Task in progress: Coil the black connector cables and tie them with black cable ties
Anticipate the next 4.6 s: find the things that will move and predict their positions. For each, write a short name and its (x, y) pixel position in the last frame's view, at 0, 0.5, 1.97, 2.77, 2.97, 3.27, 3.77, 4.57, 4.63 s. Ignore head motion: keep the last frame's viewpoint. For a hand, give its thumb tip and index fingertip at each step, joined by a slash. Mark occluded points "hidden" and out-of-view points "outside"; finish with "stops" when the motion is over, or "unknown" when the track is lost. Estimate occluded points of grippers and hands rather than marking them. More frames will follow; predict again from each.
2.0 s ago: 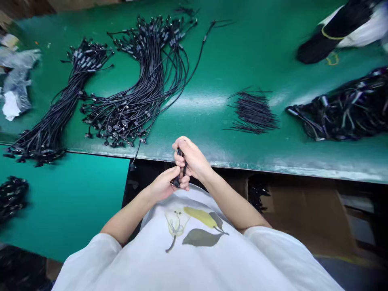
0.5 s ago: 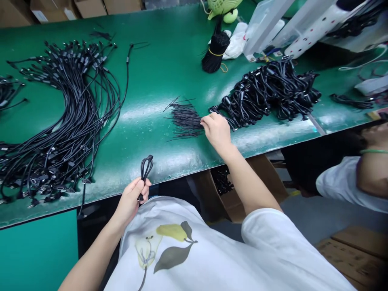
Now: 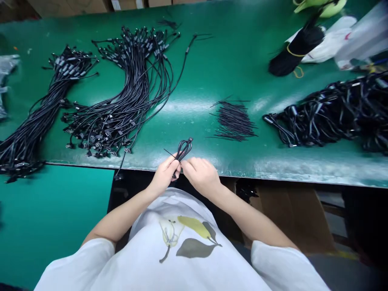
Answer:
black connector cable: (181, 154) (172, 167) (175, 170) (180, 165) (180, 158) (181, 147) (329, 117) hidden hidden
black connector cable: (167, 100) (167, 100) (167, 100) (167, 100) (167, 100) (167, 100) (167, 100) (167, 100) (160, 106)
black cable tie: (172, 154) hidden hidden (179, 165) (180, 158) hidden hidden hidden hidden
left hand: (181, 159)/(184, 154) (171, 171)/(177, 173) (173, 165)/(174, 161) (177, 158)/(182, 157) (180, 152)/(181, 151) (189, 146)/(187, 145) (175, 156)/(176, 151) (122, 112)/(126, 114) (123, 114)/(126, 116)
right hand: (184, 168)/(181, 168) (171, 175)/(170, 175) (178, 166)/(179, 167) (177, 163)/(182, 177) (179, 161)/(183, 159) (182, 160)/(184, 153) (302, 127)/(302, 123) (164, 104)/(159, 90) (158, 102)/(155, 91)

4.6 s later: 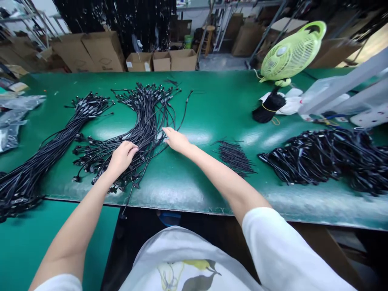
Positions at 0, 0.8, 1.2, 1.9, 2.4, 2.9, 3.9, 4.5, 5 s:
black connector cable: (169, 143) (197, 110) (212, 158) (154, 165) (150, 167) (185, 190) (191, 211) (189, 220) (200, 219)
left hand: (137, 150)/(139, 151) (159, 156)/(164, 161) (148, 182)/(153, 180) (116, 176)/(127, 165) (125, 176)/(133, 176) (183, 195)/(185, 201) (196, 221)/(194, 231) (193, 216)/(190, 227) (205, 223)/(200, 232)
right hand: (168, 140)/(165, 131) (222, 85)/(218, 87) (228, 158)/(222, 158) (213, 183)/(208, 179) (219, 188)/(216, 190) (193, 185)/(191, 186) (201, 179)/(186, 192) (201, 215)/(194, 212) (207, 225)/(207, 221)

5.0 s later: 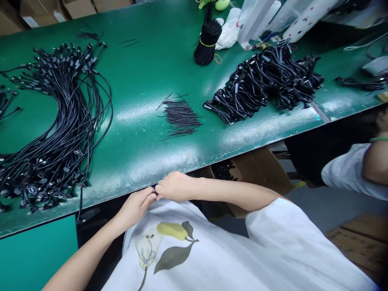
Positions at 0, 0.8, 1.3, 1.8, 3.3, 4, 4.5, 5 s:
black connector cable: (155, 191) (154, 166) (141, 193) hidden (127, 194) (131, 189) (151, 175) (247, 83)
black cable tie: hidden (164, 162) hidden hidden (128, 195) (132, 190) hidden hidden
left hand: (155, 194)/(154, 203) (150, 173)/(155, 166) (144, 187)/(147, 196) (146, 195)/(148, 178) (125, 198)/(134, 192) (127, 192)/(139, 183) (152, 181)/(160, 184) (127, 184)/(133, 181)
right hand: (157, 196)/(162, 190) (167, 158)/(165, 160) (142, 191)/(146, 193) (144, 198)/(143, 199) (130, 198)/(140, 201) (130, 190)/(145, 199) (150, 173)/(148, 176) (236, 85)/(250, 77)

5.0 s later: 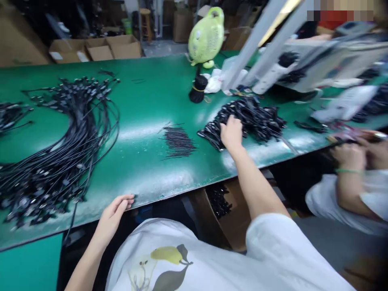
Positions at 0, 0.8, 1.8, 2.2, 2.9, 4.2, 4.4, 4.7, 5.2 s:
black connector cable: hidden hidden (98, 142) (115, 199) (87, 196) (123, 204) (128, 210) (132, 218) (141, 200)
left hand: (126, 198)/(131, 196) (69, 155)/(71, 158) (24, 208)/(36, 205) (94, 201)/(85, 207) (40, 223)/(64, 221) (128, 213)/(130, 221) (136, 218)/(138, 222) (133, 213)/(139, 225) (136, 210)/(135, 219)
right hand: (223, 120)/(234, 115) (147, 146)/(144, 142) (146, 145)/(152, 140) (137, 197)/(145, 196) (153, 160)/(152, 157) (125, 193)/(119, 196) (126, 193)/(119, 195) (127, 186)/(126, 195) (140, 210)/(131, 212)

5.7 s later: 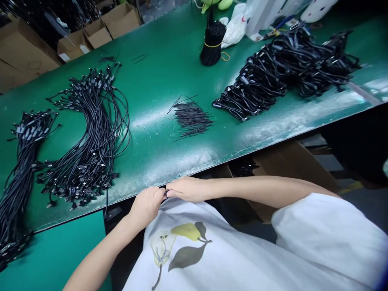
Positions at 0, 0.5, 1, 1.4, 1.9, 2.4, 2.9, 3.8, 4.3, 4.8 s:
black connector cable: (165, 193) (163, 179) (150, 172) (152, 168) (154, 183) (136, 183) (147, 186) (148, 188) (155, 179) (165, 168)
black cable tie: hidden hidden (187, 108) (150, 175) (142, 179) (133, 184) (147, 185) hidden hidden hidden
left hand: (164, 196)/(165, 197) (159, 181)/(163, 190) (150, 174)/(156, 173) (148, 176)/(153, 167) (152, 187)/(154, 173) (119, 186)/(142, 182) (141, 190)/(145, 176) (153, 185)/(158, 177) (158, 181)/(165, 176) (162, 168)/(168, 177)
right hand: (167, 195)/(171, 196) (184, 121)/(183, 123) (187, 112)/(185, 115) (152, 183)/(151, 185) (150, 194)/(154, 192) (137, 180)/(144, 185) (149, 183)/(154, 187) (150, 179)/(147, 175) (148, 164)/(145, 165) (165, 165)/(160, 164)

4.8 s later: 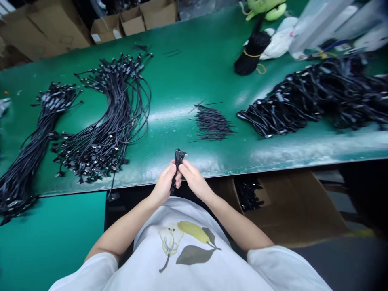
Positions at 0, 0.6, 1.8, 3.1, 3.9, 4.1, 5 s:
black connector cable: (178, 164) (298, 98) hidden hidden hidden hidden hidden
black connector cable: hidden hidden (128, 127) (123, 98) (119, 164) (135, 169) (146, 170)
left hand: (176, 163)/(179, 174) (157, 165)/(159, 163) (83, 145)/(89, 139) (89, 183)/(95, 184) (90, 178)/(100, 177) (118, 174)/(128, 169) (133, 170)/(142, 179)
right hand: (180, 161)/(172, 160) (285, 97)/(282, 105) (130, 130)/(132, 128) (194, 79)/(202, 88) (184, 152)/(182, 150) (168, 189)/(174, 189) (160, 157)/(161, 166)

